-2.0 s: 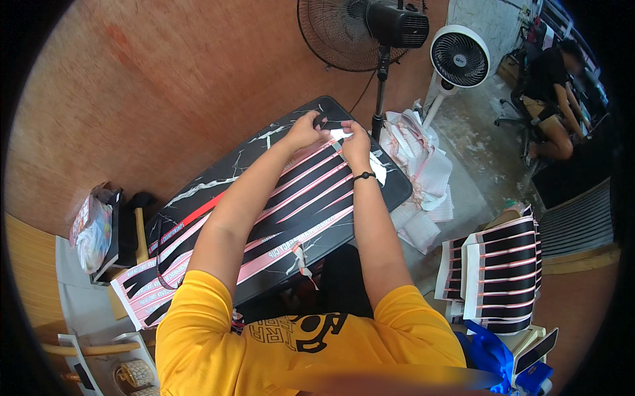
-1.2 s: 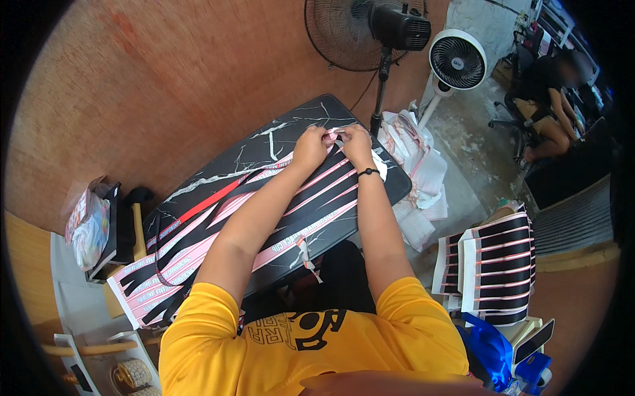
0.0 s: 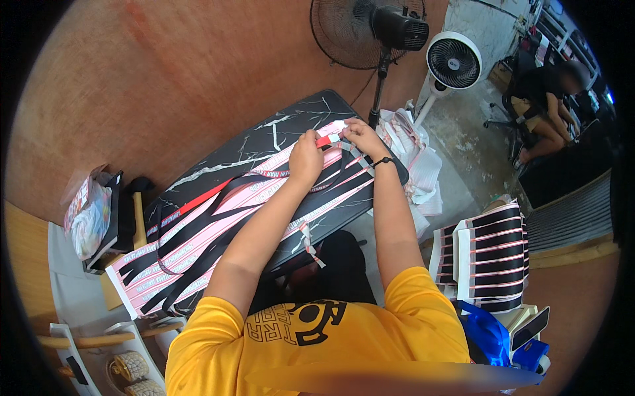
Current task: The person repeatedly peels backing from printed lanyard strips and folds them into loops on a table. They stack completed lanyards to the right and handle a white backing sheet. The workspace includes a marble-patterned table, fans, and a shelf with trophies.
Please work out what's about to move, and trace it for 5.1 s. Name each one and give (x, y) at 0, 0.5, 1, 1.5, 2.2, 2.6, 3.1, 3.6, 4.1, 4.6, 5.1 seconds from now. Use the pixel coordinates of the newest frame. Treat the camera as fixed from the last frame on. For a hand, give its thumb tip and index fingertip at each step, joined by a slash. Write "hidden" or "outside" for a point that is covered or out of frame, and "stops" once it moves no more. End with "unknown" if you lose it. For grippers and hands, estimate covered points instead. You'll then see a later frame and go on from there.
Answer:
bunch of red and black lanyard strips: (238, 206) (242, 214) (243, 215) (244, 216) (248, 222) stops
left hand: (315, 147)/(316, 139) (334, 163)/(334, 159) (335, 186)/(336, 176) (337, 186)/(337, 179) (354, 213)/(355, 205) (357, 211)/(355, 204) (349, 185)/(346, 189) (347, 185)/(346, 190) (353, 195)/(351, 190) (337, 195)/(336, 185) (336, 190)/(334, 183)
right hand: (344, 131)/(341, 134) (342, 136)/(347, 136) (351, 121)/(348, 120) (366, 149)/(362, 145) (377, 158)/(372, 158) (377, 158)/(372, 158) (377, 163)/(369, 147) (365, 154)/(365, 153) (363, 147)/(365, 148) (371, 141)/(362, 143) (364, 154)/(365, 149)

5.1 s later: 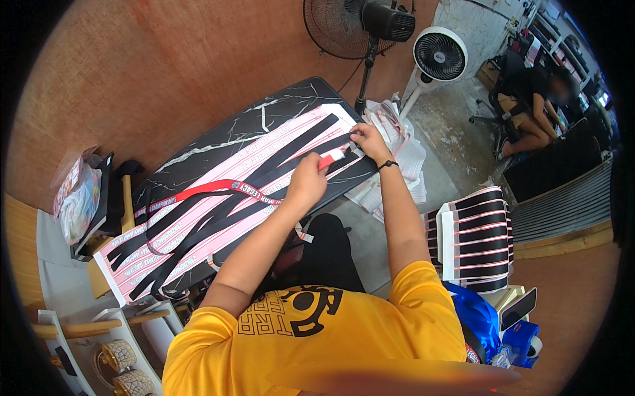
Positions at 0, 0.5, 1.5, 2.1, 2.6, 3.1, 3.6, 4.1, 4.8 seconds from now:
left hand: (322, 169)/(320, 163) (331, 193)/(334, 186) (338, 209)/(341, 201) (335, 209)/(329, 168) (320, 177)/(314, 169) (320, 177)/(325, 171) (322, 180)/(324, 175) (316, 182)/(319, 160) (312, 161)/(301, 141)
right hand: (350, 138)/(350, 133) (348, 134)/(349, 130) (359, 139)/(364, 135) (373, 176)/(363, 177) (378, 174)/(362, 166) (377, 179)/(363, 165) stops

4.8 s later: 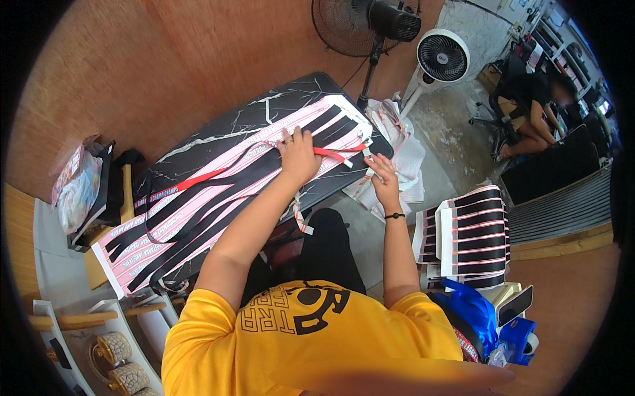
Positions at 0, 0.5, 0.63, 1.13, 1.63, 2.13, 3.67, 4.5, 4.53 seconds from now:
bunch of red and black lanyard strips: (230, 183) (227, 178) (221, 179) (169, 141) (63, 140) (22, 228) (510, 359) (435, 365) (435, 365)
pink printed backing sheet: (232, 191) (232, 191) (232, 191) (232, 191) (219, 195) (214, 195) (245, 201) stops
left hand: (315, 154)/(305, 135) (297, 141)/(293, 134) (296, 138)/(291, 134) (181, 13)/(168, 20) unknown
right hand: (375, 176)/(366, 159) (374, 176)/(370, 153) (373, 176)/(378, 147) (404, 151)/(416, 125) (312, 171)/(310, 160) (296, 153)/(292, 138) unknown

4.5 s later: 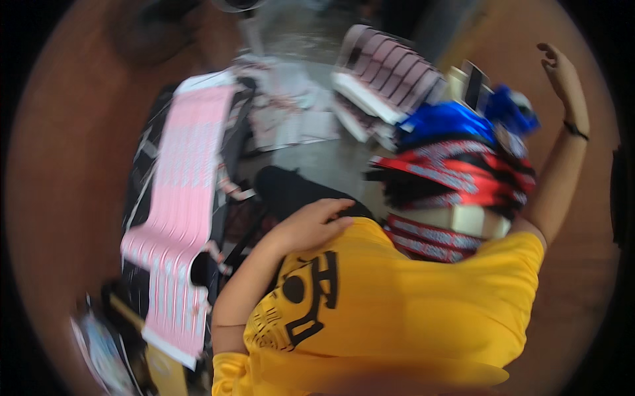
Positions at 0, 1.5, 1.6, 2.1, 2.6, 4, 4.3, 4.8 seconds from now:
pink printed backing sheet: (179, 213) (167, 200) (163, 229) (171, 243) (166, 269) (178, 231) (175, 237) (187, 222)
left hand: (349, 225)/(348, 205) (208, 188)/(200, 187) (178, 208)/(183, 198) (175, 323)/(173, 307) (168, 316)/(166, 323) (259, 285)/(262, 280) (187, 216)/(169, 209) (160, 197)/(144, 199)
right hand: (544, 56)/(535, 41) (60, 102)/(59, 87) (73, 207)/(74, 197) (185, 314)/(175, 311) (191, 193)/(188, 173) (234, 276)/(201, 248) (243, 255)/(208, 247) (238, 238)/(217, 237)

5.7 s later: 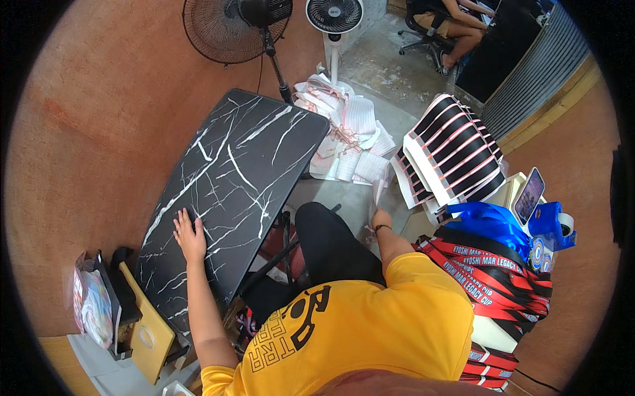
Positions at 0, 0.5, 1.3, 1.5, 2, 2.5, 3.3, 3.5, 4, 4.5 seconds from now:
pink printed backing sheet: (380, 188) (315, 98) (319, 109) stops
sheet with taped black lanyard strips: (453, 150) (453, 150) (453, 150) (459, 152) (448, 143) (328, 213) (251, 236) (258, 239) (233, 250) (225, 237)
right hand: (376, 212)/(376, 208) (338, 138)/(339, 132) (413, 150)/(416, 136) (421, 150)/(425, 139) (448, 70)/(445, 68) (94, 144)/(103, 131) (157, 316)/(153, 312) (157, 314)/(153, 312) (239, 363)/(224, 362) (266, 258)/(259, 266)

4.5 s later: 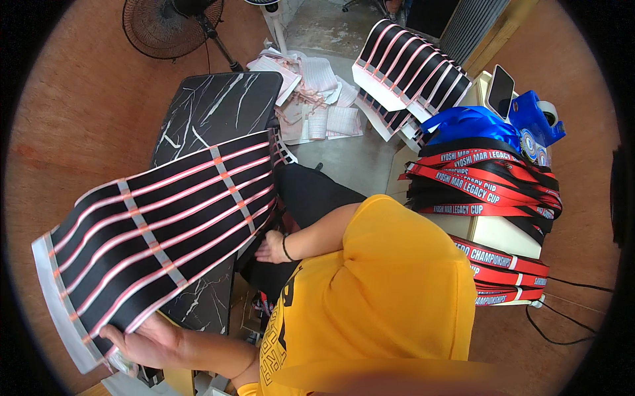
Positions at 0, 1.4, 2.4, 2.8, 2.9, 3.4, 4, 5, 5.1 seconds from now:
sheet with taped black lanyard strips: (203, 203) (200, 236) (205, 259) stops
left hand: (95, 323)/(90, 294) (220, 352)/(214, 352) (180, 338)/(171, 338) (184, 338)/(170, 331) (184, 338)/(170, 331) (175, 341)/(179, 346) (175, 345)/(176, 346) (191, 338)/(192, 340) (193, 337)/(193, 338)
right hand: (259, 229)/(256, 241) (216, 126)/(212, 113) (190, 339)/(181, 333) (190, 342)/(188, 336) (188, 343)/(187, 337) (180, 335)/(179, 333) (183, 336)/(182, 335) (177, 332)/(176, 334) (174, 329)/(172, 330)

